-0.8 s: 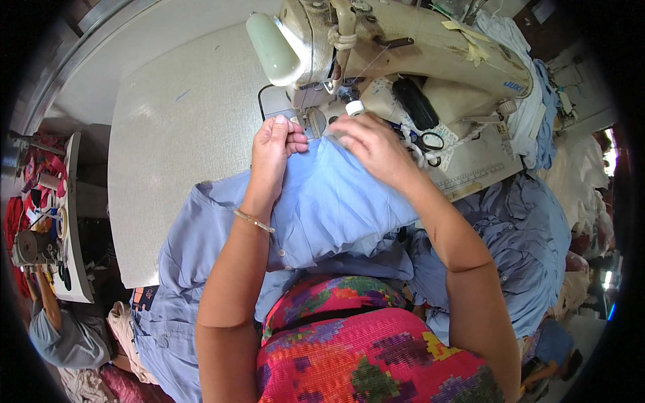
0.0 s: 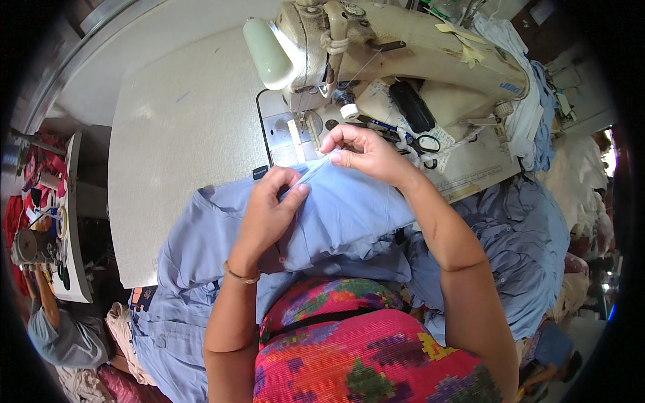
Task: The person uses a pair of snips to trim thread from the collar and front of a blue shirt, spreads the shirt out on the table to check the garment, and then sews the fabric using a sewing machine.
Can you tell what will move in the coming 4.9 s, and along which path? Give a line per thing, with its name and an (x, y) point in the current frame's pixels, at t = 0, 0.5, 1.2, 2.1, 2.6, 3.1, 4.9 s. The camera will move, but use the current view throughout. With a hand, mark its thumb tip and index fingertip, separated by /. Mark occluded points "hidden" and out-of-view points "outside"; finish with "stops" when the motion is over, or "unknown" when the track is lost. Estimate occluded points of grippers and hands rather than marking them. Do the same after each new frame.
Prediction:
light blue shirt: (302, 222) (291, 226) (110, 274) (255, 198) (250, 200) (259, 204) (199, 193)
left hand: (307, 189)/(298, 187) (282, 195)/(284, 195) unknown
right hand: (328, 161)/(323, 152) (329, 173)/(318, 159) (70, 156)/(50, 136) (321, 183)/(322, 173) (314, 185)/(313, 164) (311, 176)/(312, 154) (311, 174)/(314, 163)

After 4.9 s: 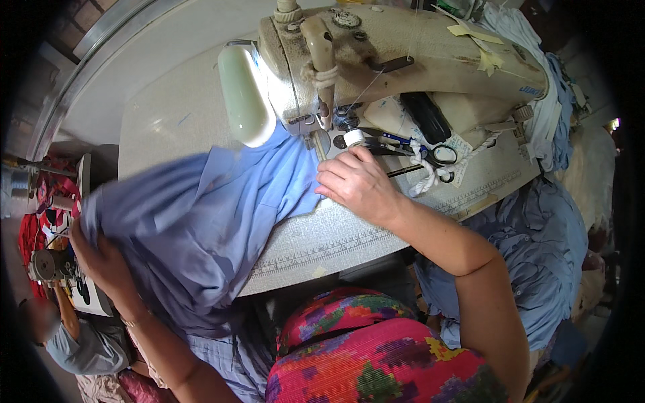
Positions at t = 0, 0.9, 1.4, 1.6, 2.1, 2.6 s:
light blue shirt: (207, 222) (204, 202) stops
left hand: (100, 237)/(81, 212) (322, 206)/(311, 169) (323, 212)/(312, 175) (324, 213)/(314, 172) (325, 210)/(314, 167) (324, 209)/(313, 167)
right hand: (321, 193)/(323, 182) (323, 194)/(326, 181) (323, 196)/(327, 180) (323, 195)/(327, 181) (324, 196)/(327, 178) (323, 194)/(323, 166)

